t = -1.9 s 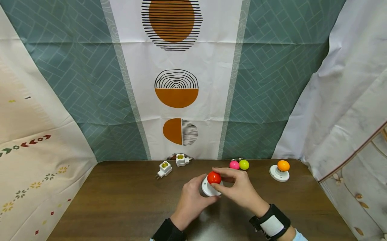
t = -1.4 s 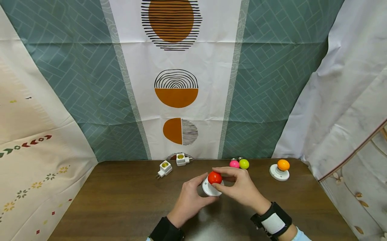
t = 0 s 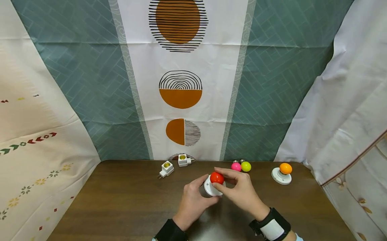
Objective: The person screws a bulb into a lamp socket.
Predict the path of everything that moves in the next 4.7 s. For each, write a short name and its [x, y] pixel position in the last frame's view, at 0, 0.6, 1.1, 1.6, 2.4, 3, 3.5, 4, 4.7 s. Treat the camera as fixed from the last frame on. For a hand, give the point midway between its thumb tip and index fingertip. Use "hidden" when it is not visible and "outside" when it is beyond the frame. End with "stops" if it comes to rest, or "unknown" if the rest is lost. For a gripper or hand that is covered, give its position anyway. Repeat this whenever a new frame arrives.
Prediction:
red light bulb: [217, 179] [215, 179] [215, 179] [216, 177] [216, 177] [211, 172] [212, 173] [213, 174] [222, 178]
round white lamp socket: [212, 188] [210, 188] [210, 187] [211, 187] [211, 185] [211, 182] [212, 183] [214, 184] [221, 187]
left hand: [213, 186] [212, 185] [211, 185] [212, 184] [210, 183] [208, 180] [210, 181] [211, 183] [212, 186]
right hand: [212, 178] [211, 178] [213, 178] [213, 178] [214, 177] [221, 177] [217, 181] [214, 183] [219, 187]

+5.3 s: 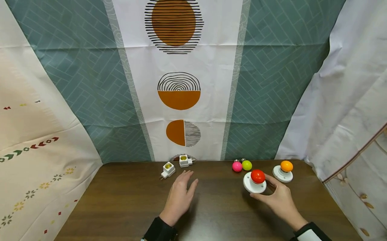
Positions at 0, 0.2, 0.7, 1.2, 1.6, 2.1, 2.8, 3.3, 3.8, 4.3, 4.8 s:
red light bulb: [258, 177] [268, 177] [288, 181] [294, 182] [296, 184] stops
round white lamp socket: [255, 185] [265, 186] [287, 191] [293, 193] stops
left hand: [194, 176] [192, 177] [190, 178] [190, 179] [191, 183] [190, 181] [177, 171] [169, 171] [166, 169] [169, 173] [172, 176]
right hand: [255, 185] [266, 186] [287, 192] [293, 194] [292, 196] [294, 192] [269, 169] [243, 175] [240, 180] [241, 182] [240, 177]

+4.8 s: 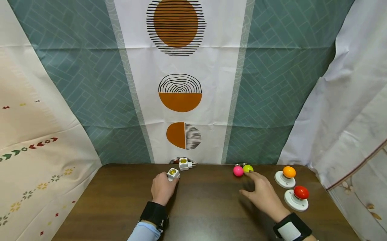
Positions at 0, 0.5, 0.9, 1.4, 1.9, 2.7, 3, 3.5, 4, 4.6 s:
white plug-in socket adapter: [173, 174] [187, 180] [199, 187] [203, 190] [204, 190] stops
pink light bulb: [238, 171] [238, 171] [238, 171] [235, 171] [235, 174] [235, 180] [234, 178] [234, 173] [230, 171] [218, 178]
left hand: [171, 179] [185, 184] [198, 191] [203, 195] stops
right hand: [241, 182] [238, 176] [234, 172] [231, 176] [230, 179] [229, 183] [229, 177] [230, 172] [226, 170] [213, 179]

